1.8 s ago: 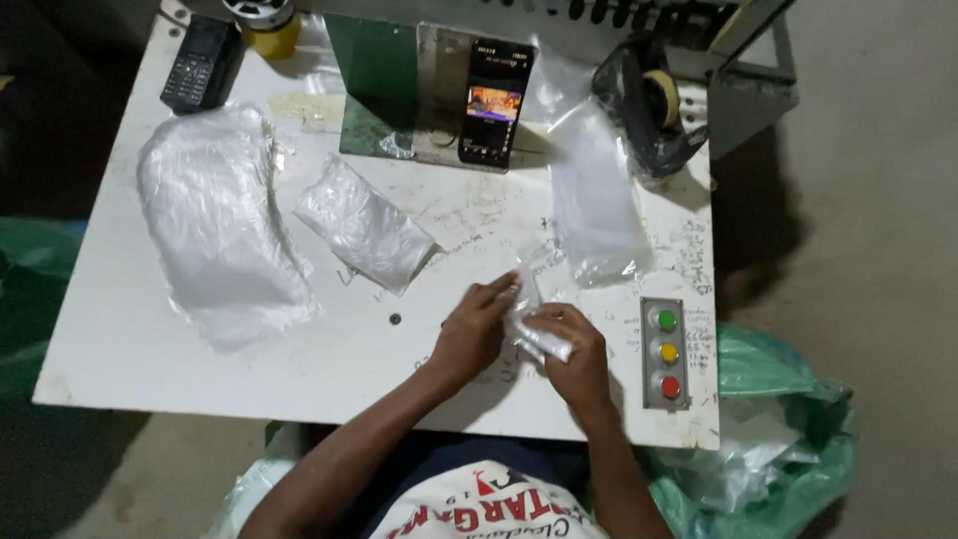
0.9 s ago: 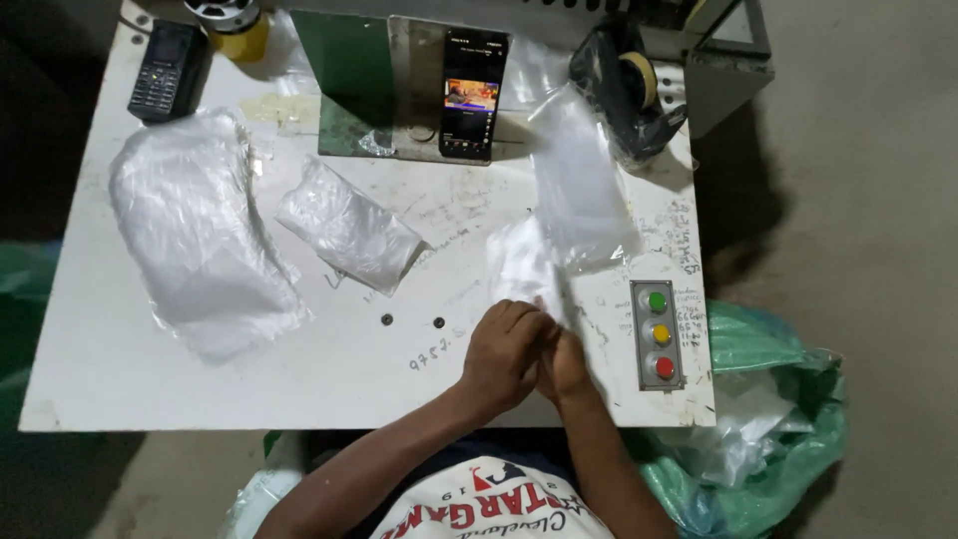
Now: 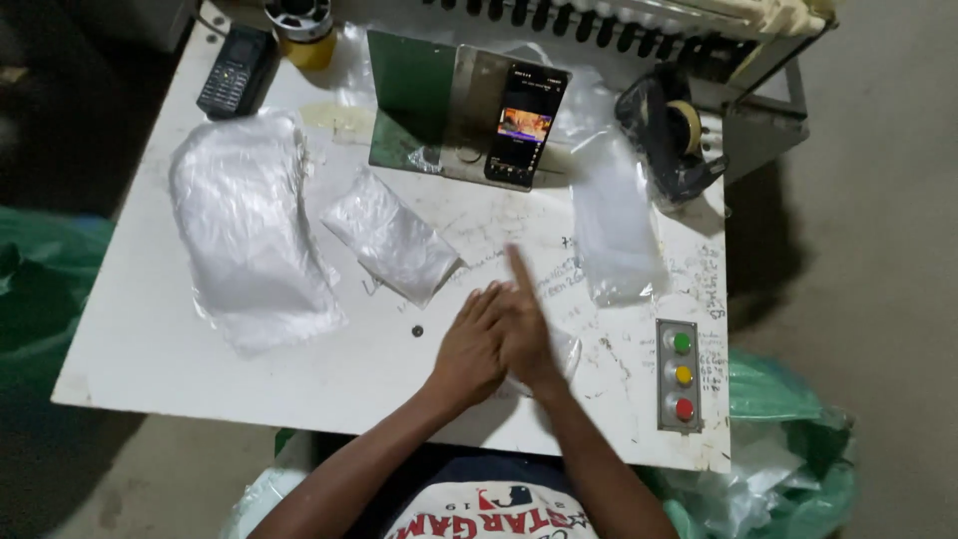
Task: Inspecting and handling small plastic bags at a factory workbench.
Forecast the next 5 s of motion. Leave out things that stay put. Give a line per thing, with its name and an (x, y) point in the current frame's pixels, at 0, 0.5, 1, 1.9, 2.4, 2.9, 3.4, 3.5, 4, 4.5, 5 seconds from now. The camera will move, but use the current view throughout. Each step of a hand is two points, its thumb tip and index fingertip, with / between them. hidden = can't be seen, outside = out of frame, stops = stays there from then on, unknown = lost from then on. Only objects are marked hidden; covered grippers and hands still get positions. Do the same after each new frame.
folded packet of plastic bags: (539, 356) (527, 348) (523, 378) (503, 410) (478, 316) (487, 305) (524, 318) (501, 330) (416, 213) stops
stack of clear plastic bags: (615, 222) (615, 222) (615, 222) (615, 222) (615, 222) (615, 222) (615, 222) (615, 222) (612, 235) (579, 260) (601, 328)
left hand: (514, 342)/(521, 305) (507, 354)/(512, 313) (500, 334)/(512, 337) (501, 373)/(490, 375) (475, 332)/(473, 323) (502, 326)/(496, 318) (524, 322)/(519, 328) (501, 306)/(501, 314) (378, 274)/(349, 250) (529, 294)/(478, 257) (578, 325)/(580, 322)
right hand: (511, 286)/(520, 242) (581, 309)/(559, 285) (537, 396)/(542, 366) (519, 373)/(525, 376) (754, 145)/(732, 150) (723, 223)/(715, 223) (525, 313)/(529, 335) (504, 334)/(517, 345) (603, 230)/(649, 212) (569, 275)/(591, 250) (650, 338)/(601, 327)

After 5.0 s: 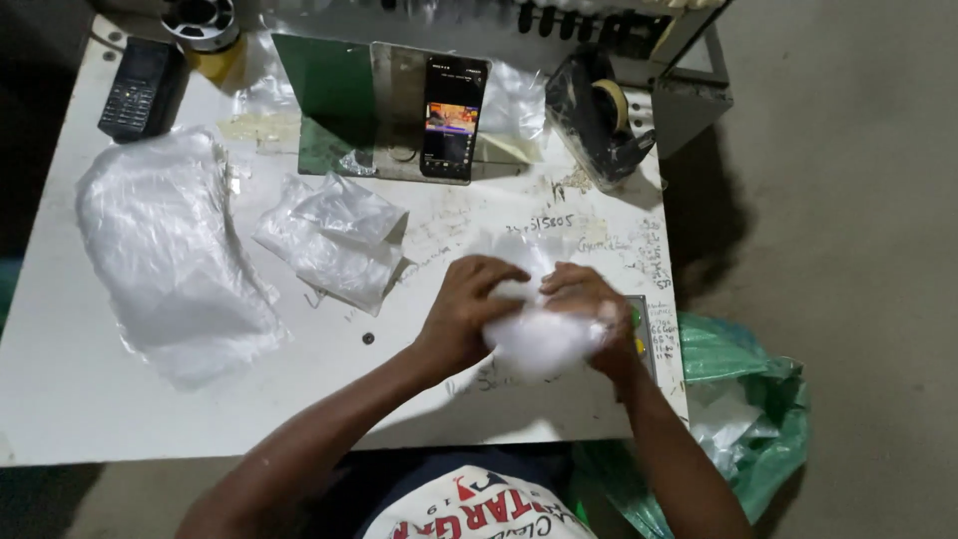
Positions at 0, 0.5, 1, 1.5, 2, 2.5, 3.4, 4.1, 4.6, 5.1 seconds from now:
stack of clear plastic bags: (542, 311) (488, 301) (480, 302) (495, 325) (501, 345) (662, 352) (519, 365) (539, 333) (513, 294) (476, 318)
single clear plastic bag: hidden hidden hidden hidden (180, 300) (513, 361) (487, 323) (526, 310) (512, 294) (476, 318)
left hand: (523, 311)/(525, 308) (477, 305)/(454, 291) (476, 307)/(462, 299) (353, 313)/(331, 285) (178, 332)/(178, 330) (471, 325)/(481, 324) (491, 333)/(487, 323) (510, 332)/(524, 315) (547, 333)/(549, 331) (487, 348)/(491, 318)
right hand: (588, 315)/(544, 310) (509, 363)/(544, 289) (483, 314)/(479, 305) (499, 338)/(488, 313) (503, 349)/(509, 324) (654, 418)/(685, 342) (517, 365)/(524, 329) (536, 345)/(531, 333) (532, 316)/(532, 319) (506, 317)/(489, 322)

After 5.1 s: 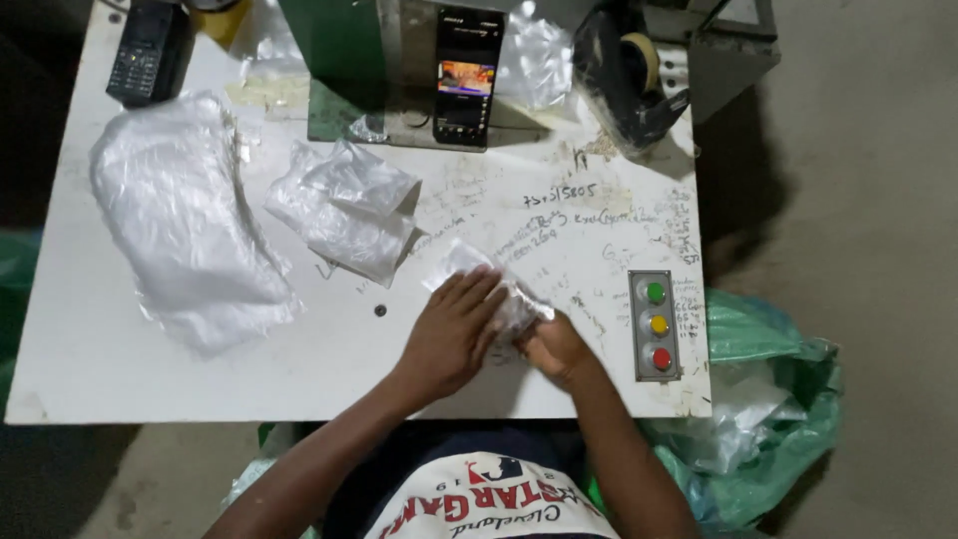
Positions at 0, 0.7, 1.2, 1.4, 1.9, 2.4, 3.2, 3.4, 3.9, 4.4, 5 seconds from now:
folded packet of plastic bags: (370, 183) (370, 183) (370, 183) (370, 183) (370, 183) (370, 183) (370, 183) (370, 183) (370, 183) (370, 183) (337, 199)
crinkled packet of plastic bags: (337, 225) (337, 225) (337, 225) (337, 225) (337, 225) (337, 225) (337, 225) (337, 225) (337, 225) (337, 225) (359, 241)
stack of clear plastic bags: (491, 290) (497, 259) (477, 265) (470, 267) (484, 356) (487, 386) (447, 277) (452, 273) (456, 272) (454, 299) (324, 196)
single clear plastic bag: (491, 290) (497, 259) (477, 265) (470, 267) (484, 356) (487, 386) (447, 277) (452, 273) (456, 272) (454, 299) (324, 196)
left hand: (501, 322)/(506, 291) (477, 282)/(477, 237) (538, 312)/(540, 300) (515, 299)/(517, 300) (453, 322)/(451, 313) (483, 357)/(473, 349) (438, 302)/(439, 292) (457, 304)/(457, 293) (491, 302)/(493, 305) (424, 276)/(433, 280) (350, 205)/(310, 215)
right hand: (524, 290)/(505, 295) (437, 261)/(460, 205) (549, 307)/(573, 244) (571, 293)/(592, 248) (516, 328)/(521, 311) (495, 357)/(496, 345) (727, 70)/(703, 81) (665, 64)/(664, 67) (574, 235)/(559, 235) (461, 297)/(465, 273) (354, 235)/(359, 168)

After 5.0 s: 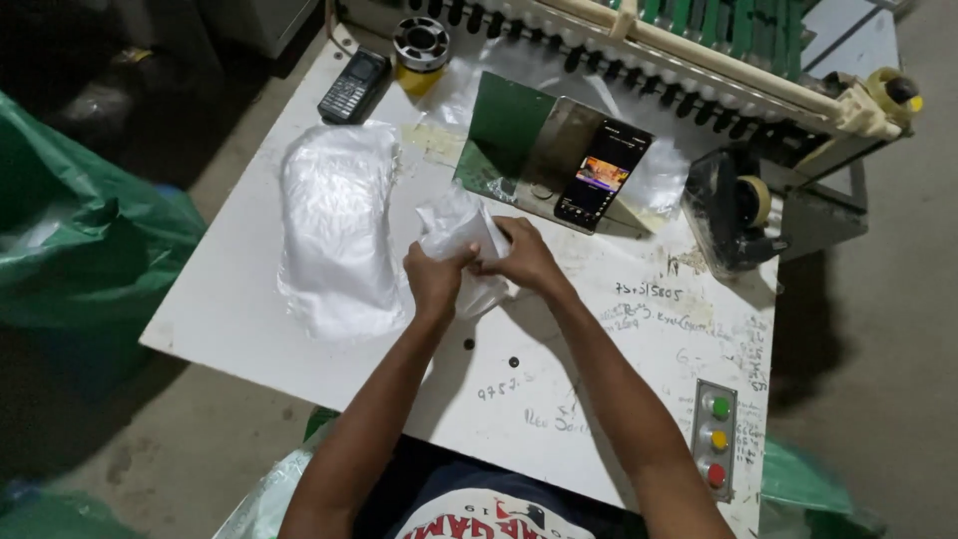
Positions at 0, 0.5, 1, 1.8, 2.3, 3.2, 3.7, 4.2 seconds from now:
folded packet of plastic bags: (458, 237) (523, 306) outside hidden hidden hidden hidden hidden
crinkled packet of plastic bags: (469, 277) (522, 320) outside hidden hidden hidden hidden hidden
stack of clear plastic bags: (457, 232) (524, 306) outside hidden hidden hidden hidden hidden
single clear plastic bag: (457, 232) (524, 306) outside hidden hidden hidden hidden hidden
stack of clear plastic bags: (454, 90) (454, 90) (454, 90) (453, 102) (439, 68) (559, 351) (546, 324) (537, 304)
stack of clear plastic bags: (659, 177) (659, 177) (659, 177) (658, 183) (679, 202) (668, 299) stops
left hand: (481, 246)/(440, 244) (528, 342)/(507, 306) (545, 351)/(541, 329) (446, 43)/(434, 114) (445, 97)/(429, 85) (577, 346)/(555, 344) (524, 332)/(518, 328) (494, 301)/(459, 287)
right hand: (469, 271)/(487, 218) (498, 368)/(510, 334) outside (644, 171)/(679, 196) (676, 217)/(700, 215) (557, 343)/(562, 346) (560, 361)/(582, 320) (533, 320)/(532, 312)

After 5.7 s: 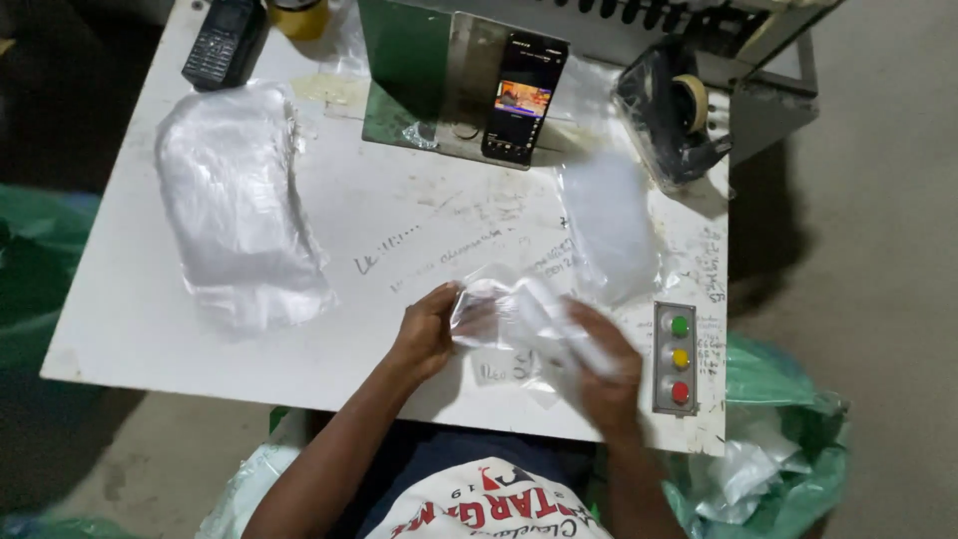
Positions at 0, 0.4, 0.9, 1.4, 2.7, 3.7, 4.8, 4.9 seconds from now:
stack of clear plastic bags: (566, 329) (547, 315) (528, 309) (543, 275) (427, 249) stops
stack of clear plastic bags: (609, 228) (609, 228) (609, 228) (609, 228) (609, 228) (595, 223) (561, 300) (543, 283)
single clear plastic bag: (494, 311) (469, 300) (494, 294) (534, 268) (427, 249) stops
left hand: (449, 288)/(459, 294) (433, 294)/(433, 296) (475, 299)/(475, 313) (502, 282)/(495, 281) (409, 268)/(401, 227) (477, 303)/(475, 303) (546, 313)/(553, 312) (525, 333)/(535, 320)
right hand: (561, 353)/(557, 317) (551, 328)/(556, 288) (536, 317)/(540, 304) (547, 287)/(558, 267) (340, 277)/(345, 216) (590, 215)/(627, 189) (565, 336)/(566, 315) (570, 357)/(563, 324)

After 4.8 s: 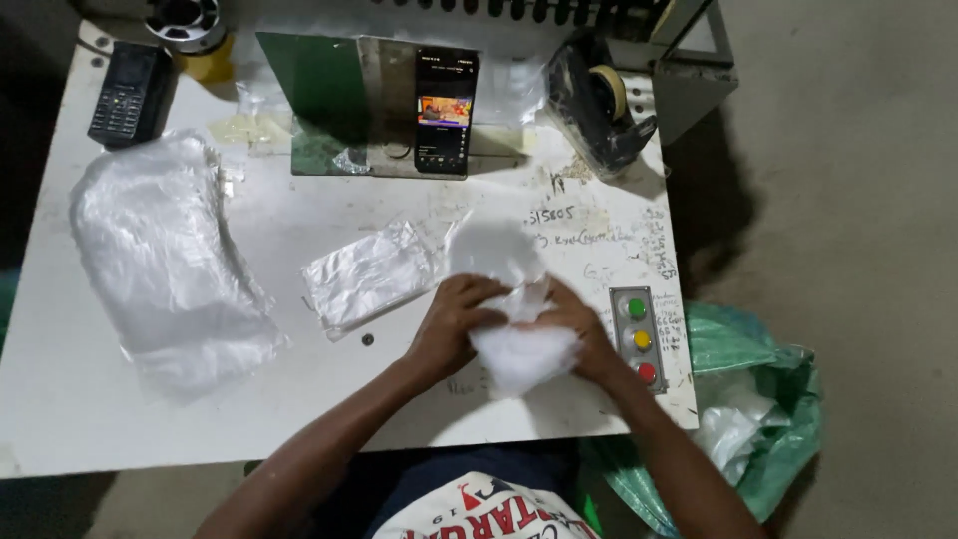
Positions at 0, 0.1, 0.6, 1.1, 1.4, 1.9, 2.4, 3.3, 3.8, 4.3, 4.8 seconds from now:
stack of clear plastic bags: (512, 307) (493, 292) (485, 301) (498, 318) (507, 323) (502, 345) (588, 346) (537, 344) (569, 327) (554, 292) (541, 286)
single clear plastic bag: hidden hidden hidden hidden hidden (195, 289) (508, 336) (507, 322) (551, 307) (547, 280) (535, 280)
left hand: (500, 322)/(506, 320) (483, 344)/(492, 330) (471, 281)/(464, 264) (488, 312)/(486, 310) (329, 306)/(310, 284) (259, 326)/(261, 314) (467, 295)/(507, 320) (504, 342)/(505, 332) (518, 323)/(541, 308) (544, 305)/(546, 301) (557, 328)/(564, 327)
right hand: (522, 342)/(520, 320) (529, 362)/(521, 328) (486, 342)/(475, 300) (497, 340)/(526, 292) (507, 331)/(515, 315) (507, 352)/(509, 325) (585, 362)/(592, 333) (547, 360)/(553, 342) (558, 338)/(559, 313) (556, 316)/(554, 303) (570, 330)/(571, 323)

